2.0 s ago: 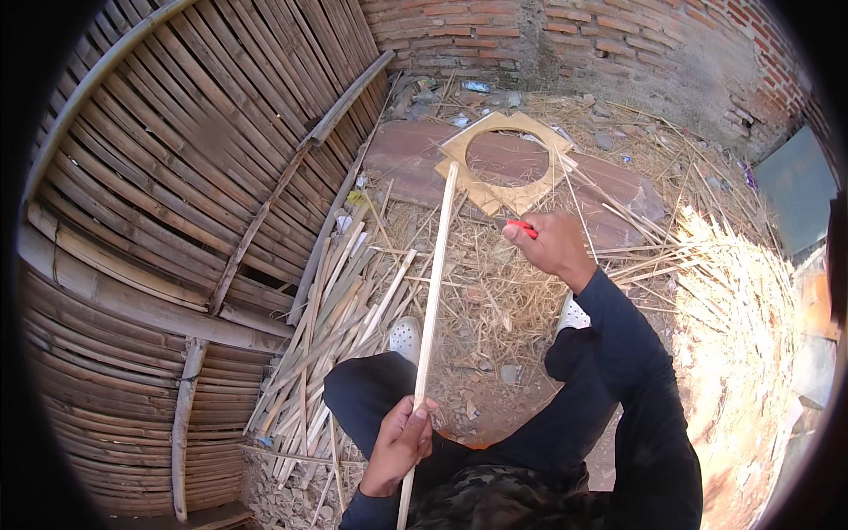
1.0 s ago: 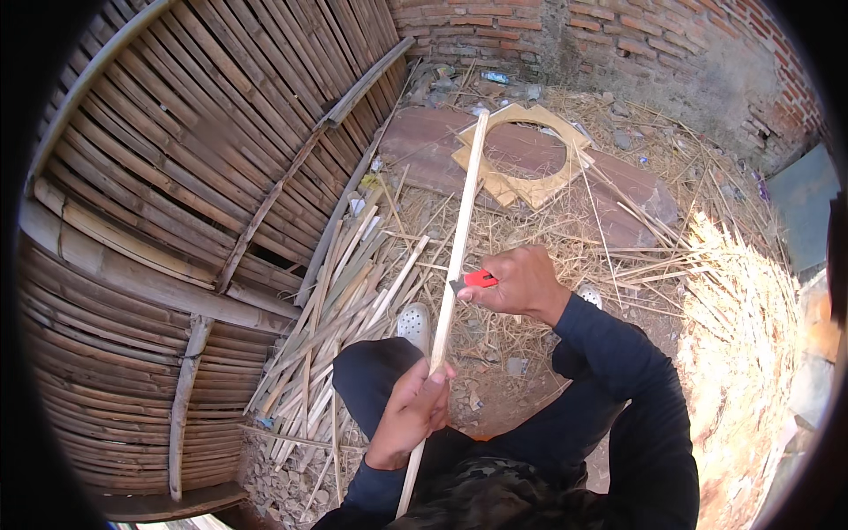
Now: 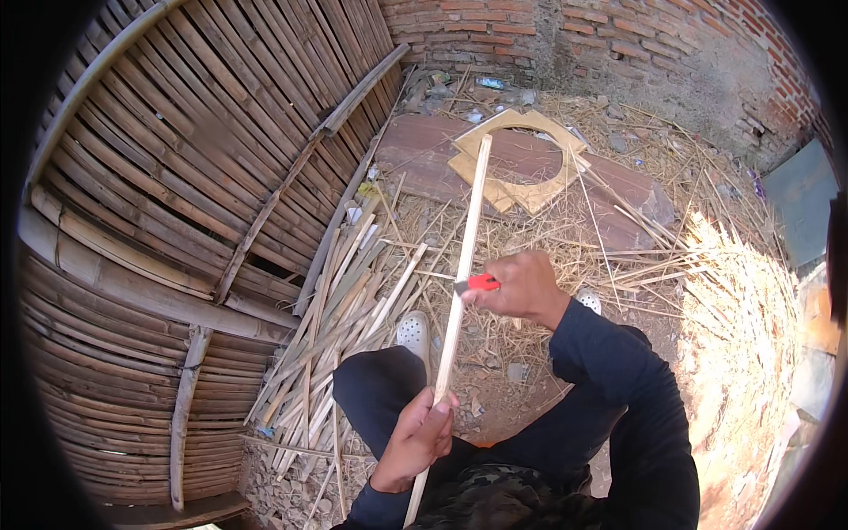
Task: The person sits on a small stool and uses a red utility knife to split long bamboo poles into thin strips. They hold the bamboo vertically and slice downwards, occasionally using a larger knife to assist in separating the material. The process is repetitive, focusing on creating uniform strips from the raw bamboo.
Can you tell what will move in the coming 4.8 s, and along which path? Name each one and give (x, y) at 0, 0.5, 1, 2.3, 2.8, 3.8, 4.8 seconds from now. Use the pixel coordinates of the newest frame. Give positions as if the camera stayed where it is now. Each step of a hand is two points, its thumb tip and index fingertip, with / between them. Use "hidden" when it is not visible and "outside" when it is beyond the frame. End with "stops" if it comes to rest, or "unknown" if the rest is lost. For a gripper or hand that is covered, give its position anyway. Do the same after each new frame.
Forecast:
long pale bamboo strip: (454, 321) (498, 347) (456, 270) (381, 248) (404, 228) (394, 190) (423, 197)
red utility knife: (484, 284) (567, 180) (498, 259) (475, 397) (476, 361) (475, 249) (455, 191)
small orange plastic stool: hidden hidden (480, 442) (480, 442) (463, 429) (470, 412) (470, 412)
left hand: (448, 400)/(459, 405) (466, 448)/(475, 451) (456, 293)/(474, 286) (386, 267)/(396, 256) (398, 274)/(408, 277) (398, 181)/(413, 178) (423, 200)/(440, 204)
right hand: (462, 303)/(498, 286) (546, 169)/(569, 194) (477, 269)/(512, 268) (471, 405)/(493, 406) (464, 416)/(485, 427) (458, 256)/(486, 260) (436, 192)/(464, 202)

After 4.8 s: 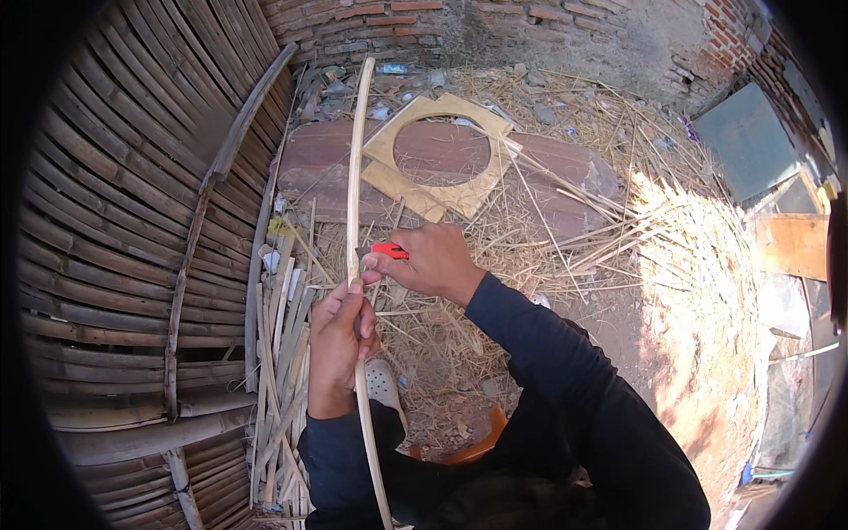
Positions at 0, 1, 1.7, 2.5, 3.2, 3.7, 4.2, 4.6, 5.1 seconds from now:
long pale bamboo strip: (354, 278) (381, 305) (395, 302) (399, 320) (460, 361) (443, 359) (424, 372) (418, 389) (415, 380)
red utility knife: (390, 250) (427, 273) (417, 297) (420, 309) (523, 184) (505, 241) (465, 244) (438, 360) (435, 345)
left hand: (355, 284)/(377, 280) (382, 307)/(406, 305) (398, 328)/(416, 318) (407, 339)/(420, 332) (448, 432)/(456, 422) (442, 435)/(464, 429) (426, 402)/(444, 397) (431, 424)/(440, 411) (430, 394)/(423, 402)
right hand: (368, 264)/(402, 257) (404, 292)/(437, 277) (395, 305)/(429, 291) (403, 330)/(440, 308) (503, 179)/(527, 197) (486, 241)/(481, 263) (435, 260)/(451, 265) (427, 393)/(446, 348) (420, 376)/(442, 337)

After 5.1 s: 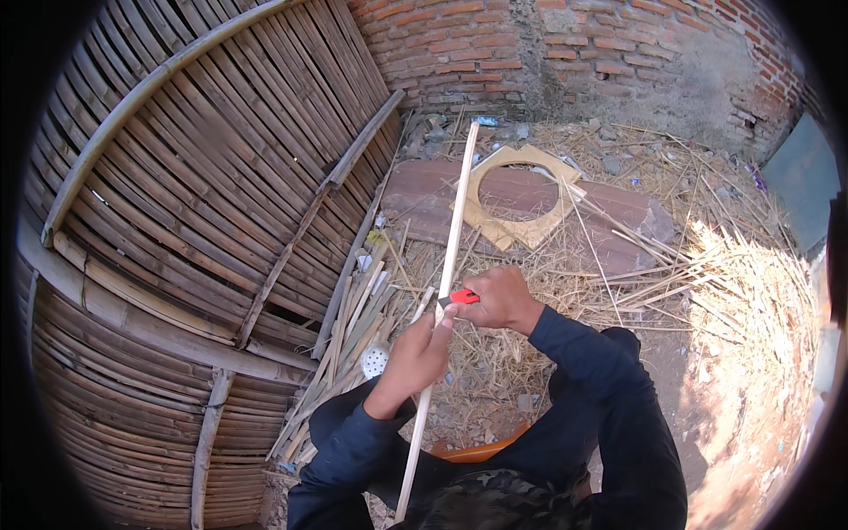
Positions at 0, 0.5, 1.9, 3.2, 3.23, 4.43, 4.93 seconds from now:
long pale bamboo strip: (441, 311) (441, 278) (423, 294) (460, 307) (462, 308) (428, 284) (435, 281)
red utility knife: (464, 297) (466, 277) (449, 294) (509, 234) (514, 231) (529, 226) (458, 282)
left hand: (448, 323)/(444, 334) (445, 295)/(444, 301) (426, 305)/(429, 309) (448, 369)/(438, 379) (448, 371)/(439, 380) (424, 336)/(431, 345) (437, 297)/(445, 304)
right hand: (446, 311)/(472, 298) (445, 290)/(478, 283) (429, 301)/(463, 293) (491, 241)/(519, 239) (494, 239)/(521, 238) (509, 221)/(539, 240) (441, 284)/(476, 278)

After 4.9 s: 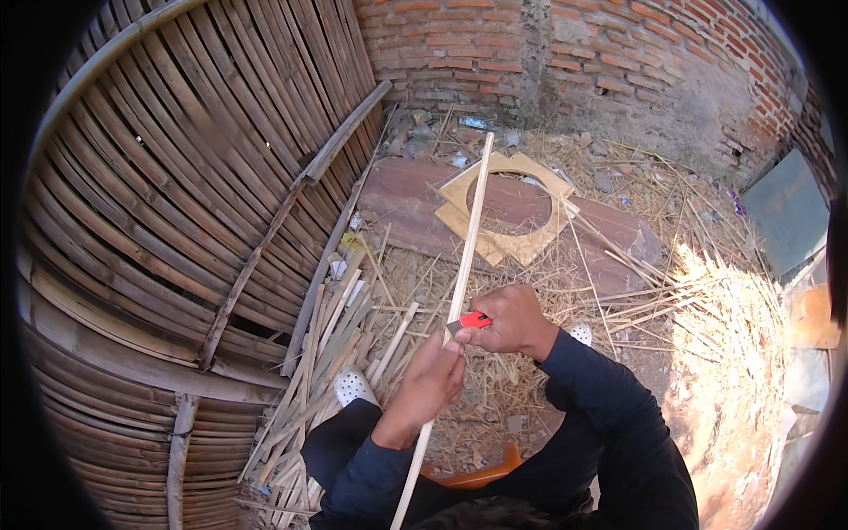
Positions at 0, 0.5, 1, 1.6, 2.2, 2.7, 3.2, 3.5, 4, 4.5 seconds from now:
long pale bamboo strip: (453, 322) (453, 331) (452, 328) (498, 358) (441, 346) (451, 325) (448, 331) (474, 348) (442, 332) (462, 344)
red utility knife: (474, 321) (484, 280) (484, 282) (560, 221) (571, 231) (479, 316) (474, 307) (517, 243) (462, 344) (500, 263)
left hand: (456, 342)/(464, 349) (456, 358)/(450, 362) (456, 368)/(446, 374) (483, 432)/(471, 432) (443, 408)/(438, 412) (455, 357)/(456, 354) (458, 367)/(449, 370) (472, 389)/(461, 394) (447, 375)/(437, 376) (462, 387)/(452, 389)
right hand: (458, 325)/(491, 314) (458, 301)/(494, 297) (463, 298)/(499, 288) (545, 215)/(560, 229) (554, 225)/(572, 250) (457, 336)/(492, 319) (457, 312)/(486, 306) (486, 256)/(515, 266) (443, 362)/(476, 339) (475, 276)/(505, 277)

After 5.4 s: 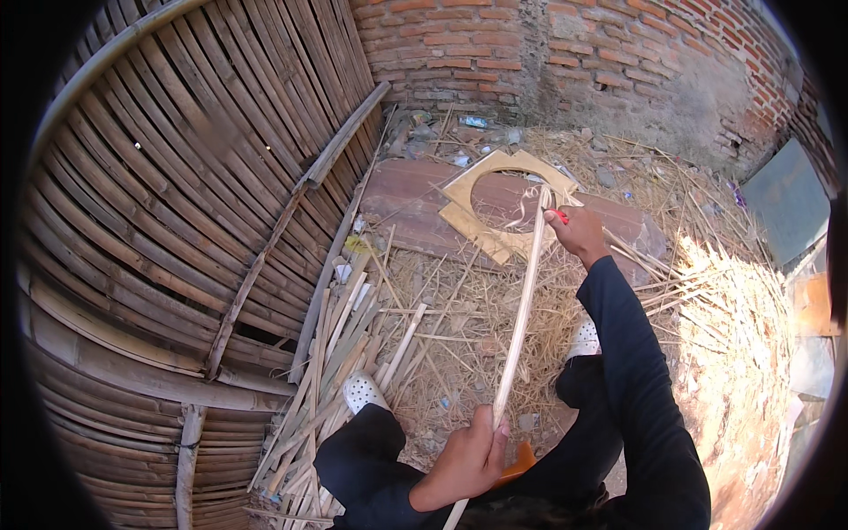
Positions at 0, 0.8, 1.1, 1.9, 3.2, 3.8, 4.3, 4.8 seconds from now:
long pale bamboo strip: (513, 358) (477, 346) (503, 356) (448, 354) (472, 332) (539, 385) (452, 352) (459, 354)
red utility knife: (560, 216) (574, 226) (572, 224) (563, 263) (499, 305) (604, 212) (481, 360) (485, 326)
left hand: (508, 424)/(492, 425) (470, 423)/(457, 421) (482, 451)/(470, 442) (456, 411)/(458, 410) (487, 366)/(493, 365) (505, 456)/(503, 457) (460, 392)/(468, 396) (471, 400)/(474, 407)
right hand: (542, 217)/(561, 227) (557, 219)/(573, 241) (552, 220)/(568, 233) (546, 253)/(563, 273) (482, 314)/(515, 299) (589, 198)/(598, 224) (465, 372)/(497, 355) (466, 353)/(498, 337)

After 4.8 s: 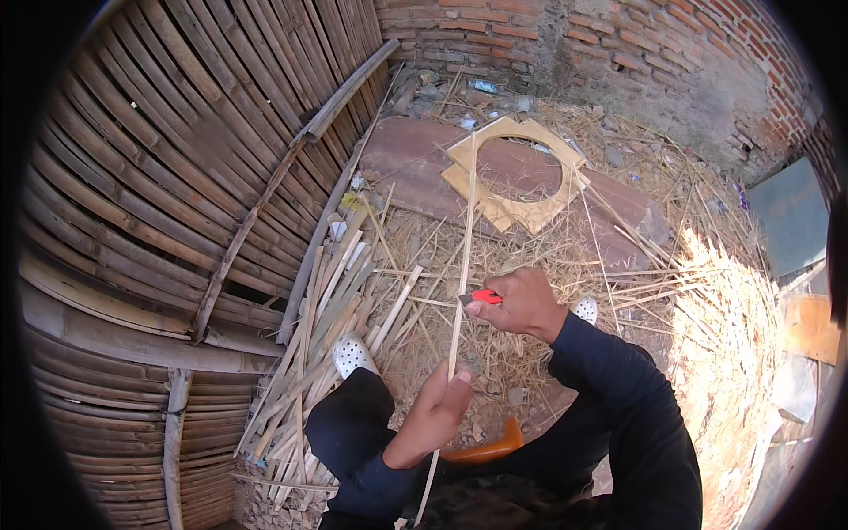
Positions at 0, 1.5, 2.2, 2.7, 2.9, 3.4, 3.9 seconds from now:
long pale bamboo strip: (457, 325) (479, 356) (485, 312) (486, 312) (476, 316) (523, 346) (452, 314)
red utility knife: (486, 297) (600, 199) (512, 278) (523, 241) (500, 292) (578, 190) (518, 263)
left hand: (467, 376)/(470, 383) (472, 431)/(470, 435) (493, 342)/(484, 341) (486, 357)/(471, 360) (483, 369)/(467, 372) (504, 429)/(488, 425) (456, 370)/(458, 368)
right hand: (465, 324)/(498, 309) (587, 190)/(596, 222) (487, 307)/(517, 287) (496, 260)/(526, 254) (483, 289)/(515, 277) (568, 191)/(579, 202) (505, 269)/(529, 269)

